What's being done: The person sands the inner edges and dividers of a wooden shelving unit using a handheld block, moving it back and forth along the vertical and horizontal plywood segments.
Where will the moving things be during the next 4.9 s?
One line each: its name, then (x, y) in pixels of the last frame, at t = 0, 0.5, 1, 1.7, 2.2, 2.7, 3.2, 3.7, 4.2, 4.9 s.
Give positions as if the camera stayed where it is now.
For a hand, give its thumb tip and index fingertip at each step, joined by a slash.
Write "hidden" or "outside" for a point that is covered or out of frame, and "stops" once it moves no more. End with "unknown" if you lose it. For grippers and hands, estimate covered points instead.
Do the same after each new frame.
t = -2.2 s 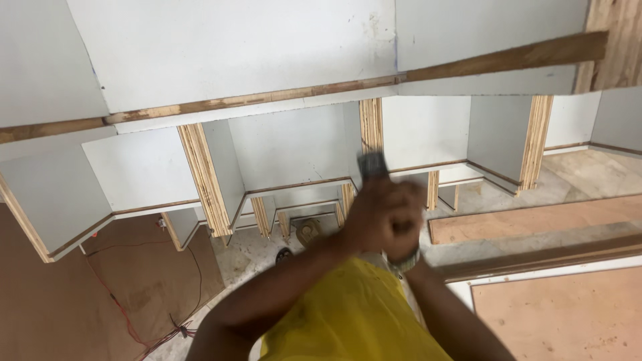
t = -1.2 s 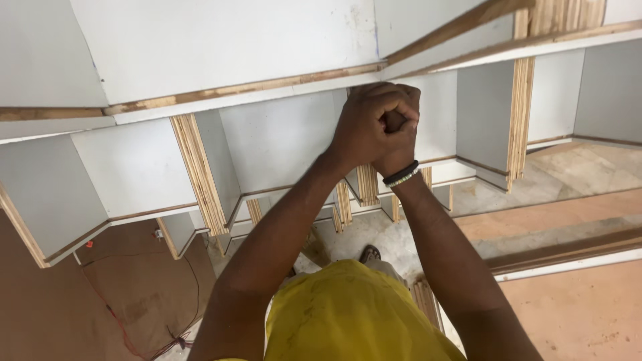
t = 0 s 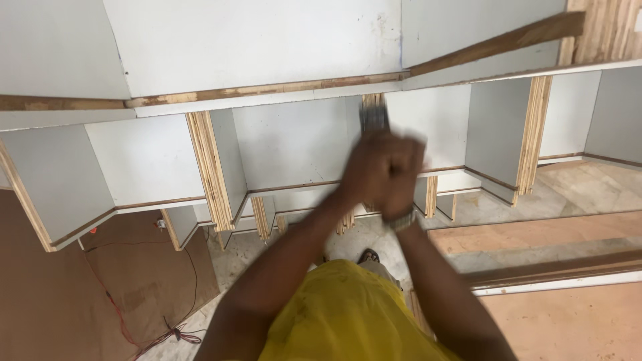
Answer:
small black hand plane with red handle: (375, 122) (382, 141) (376, 118) (368, 84) (378, 177) (381, 185) (386, 157) (389, 109) (376, 127) (379, 113)
left hand: (426, 171)/(404, 169) (432, 186)/(412, 190) (429, 70)/(415, 57) (423, 124)/(400, 132) (424, 226)/(404, 221) (427, 230)/(407, 228) (431, 192)/(415, 198) (445, 144)/(420, 151) (434, 161)/(411, 166) (435, 144)/(412, 149)
right hand: (373, 131)/(386, 124) (380, 145)/(389, 133) (367, 72)/(384, 65) (373, 112)/(378, 107) (379, 167)/(387, 159) (374, 202)/(386, 194) (375, 180)/(389, 173) (381, 142)/(391, 134) (380, 153)/(400, 146) (379, 151)/(407, 139)

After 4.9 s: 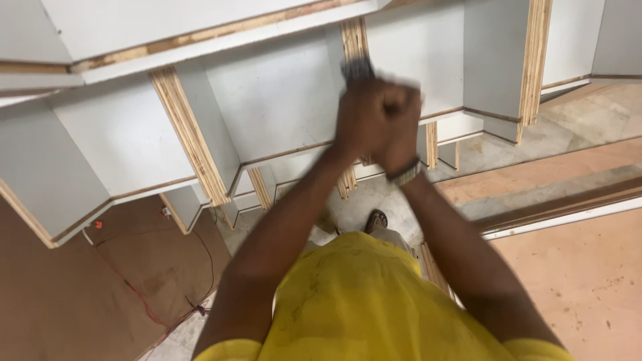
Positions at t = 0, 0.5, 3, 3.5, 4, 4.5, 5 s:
small black hand plane with red handle: (359, 73) (359, 59) hidden hidden (290, 110) (256, 155) (232, 163)
left hand: (421, 101)/(397, 109) (423, 95)/(399, 102) (225, 139)/(216, 118) (269, 117)/(252, 87) (301, 110)/(276, 82) (280, 180)/(290, 192) (254, 152)/(277, 148)
right hand: (363, 115)/(391, 99) (362, 98)/(384, 82) unknown

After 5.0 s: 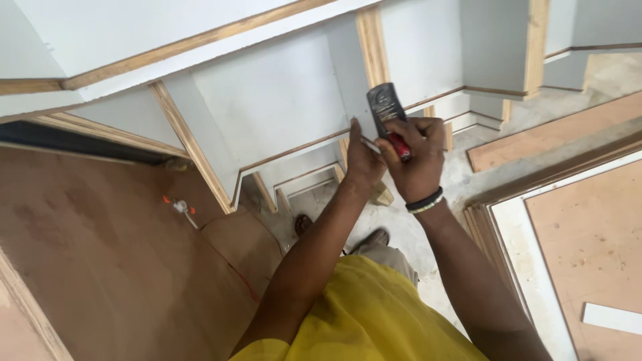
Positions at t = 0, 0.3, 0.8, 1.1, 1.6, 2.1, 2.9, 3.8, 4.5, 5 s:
small black hand plane with red handle: (389, 118) (389, 120) (397, 145) (392, 131) (385, 101) (377, 88) (380, 77) (382, 118) (370, 47) (378, 56)
left hand: (352, 122)/(379, 114) (348, 121)/(378, 108) (349, 116)/(378, 116) (346, 113)/(381, 117) (350, 116)/(382, 117) (343, 113)/(374, 106) (345, 125)/(369, 133) (331, 100)/(324, 82) (338, 111)/(332, 77) (340, 113)/(332, 78)
right hand: (378, 144)/(393, 126) (380, 144)/(390, 128) (390, 162)/(397, 152) (385, 145)/(391, 133) (375, 118)/(383, 106) (369, 107)/(372, 100) (369, 79)/(380, 79) (377, 135)/(382, 129) (368, 77)/(370, 60) (367, 64)/(375, 57)

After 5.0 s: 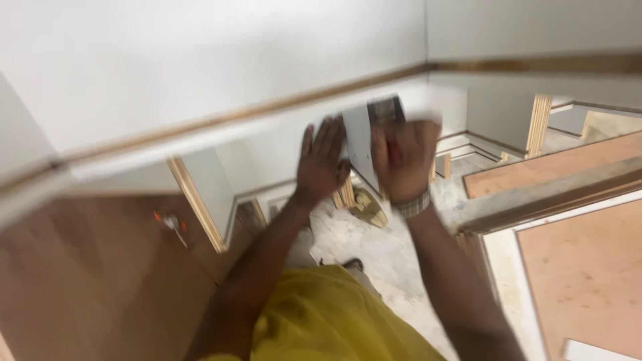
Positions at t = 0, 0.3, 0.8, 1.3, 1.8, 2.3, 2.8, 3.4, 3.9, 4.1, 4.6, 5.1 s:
small black hand plane with red handle: (388, 122) (389, 149) (391, 191) (389, 194) (388, 196) (392, 201) (397, 205) (382, 115) (383, 96) (384, 88) (384, 118) (385, 147)
left hand: (347, 163)/(340, 129) (348, 166)/(343, 130) (345, 165)/(340, 133) (351, 180)/(337, 134) (361, 181)/(341, 133) (359, 178)/(342, 132) (365, 181)/(343, 137) (363, 180)/(344, 135) (363, 181)/(344, 137) (362, 178)/(343, 135) (363, 178)/(345, 134) (367, 180)/(345, 134)
right hand: (376, 130)/(384, 123) (359, 72)/(370, 60) (383, 206)/(388, 200) (364, 41)/(373, 31) (380, 206)/(386, 203) (362, 73)/(374, 82) (390, 219)/(398, 214) (374, 137)/(382, 132) (368, 55)/(375, 58) (369, 85)/(378, 84) (365, 56)/(370, 44) (377, 162)/(384, 160)

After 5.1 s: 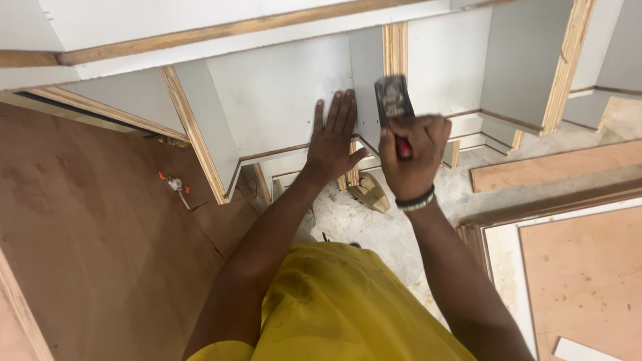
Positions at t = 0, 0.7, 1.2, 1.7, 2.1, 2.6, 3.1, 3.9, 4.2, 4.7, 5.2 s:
small black hand plane with red handle: (395, 110) (402, 62) (400, 76) (399, 91) (403, 82) (397, 87) (412, 66) (486, 197) (468, 197) (464, 200) (444, 204)
left hand: (369, 151)/(351, 100) (371, 158)/(348, 99) (373, 160)/(351, 100) (371, 157)/(350, 100) (372, 161)/(352, 103) (372, 160)/(351, 102) (372, 163)/(353, 103) (386, 61)/(348, 20) (469, 84)/(422, 23) (433, 121)/(384, 72) (409, 134)/(369, 90)
right hand: (385, 126)/(392, 124) (389, 63)/(396, 66) (390, 46)/(397, 47) (389, 113)/(398, 110) (392, 78)/(401, 76) (389, 109)/(402, 107) (393, 55)/(404, 57) (484, 200)/(482, 189) (466, 201)/(464, 191) (470, 201)/(452, 185) (466, 199)/(432, 190)

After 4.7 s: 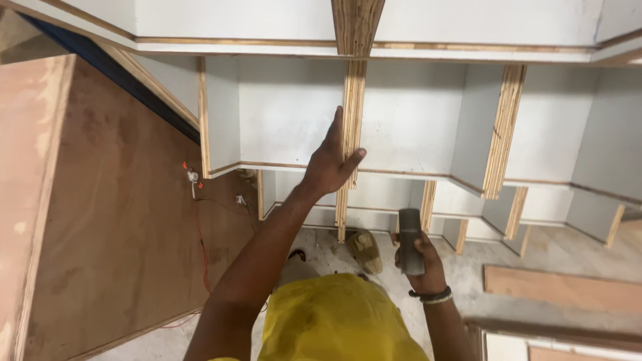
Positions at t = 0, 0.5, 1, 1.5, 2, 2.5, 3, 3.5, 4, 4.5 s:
small black hand plane with red handle: (410, 242) (383, 234) (347, 199) (342, 192) (339, 199) (344, 206) (345, 202) (384, 251) (407, 221) (386, 192)
left hand: (364, 146)/(338, 107) (352, 158)/(334, 123) (340, 167)/(329, 126) (338, 157)/(331, 125) (364, 88)/(337, 66) (366, 90)/(341, 76) (366, 87)/(342, 74) (351, 72)/(336, 57) (352, 104)/(335, 89) (353, 150)/(334, 129)
right hand: (414, 242)/(403, 226) (401, 232)/(377, 220) (362, 188)/(336, 191) (354, 179)/(325, 187) (355, 193)/(330, 192) (355, 199)/(327, 192) (362, 184)/(341, 186) (404, 249)/(385, 242) (427, 228)/(407, 217) (400, 197)/(387, 186)

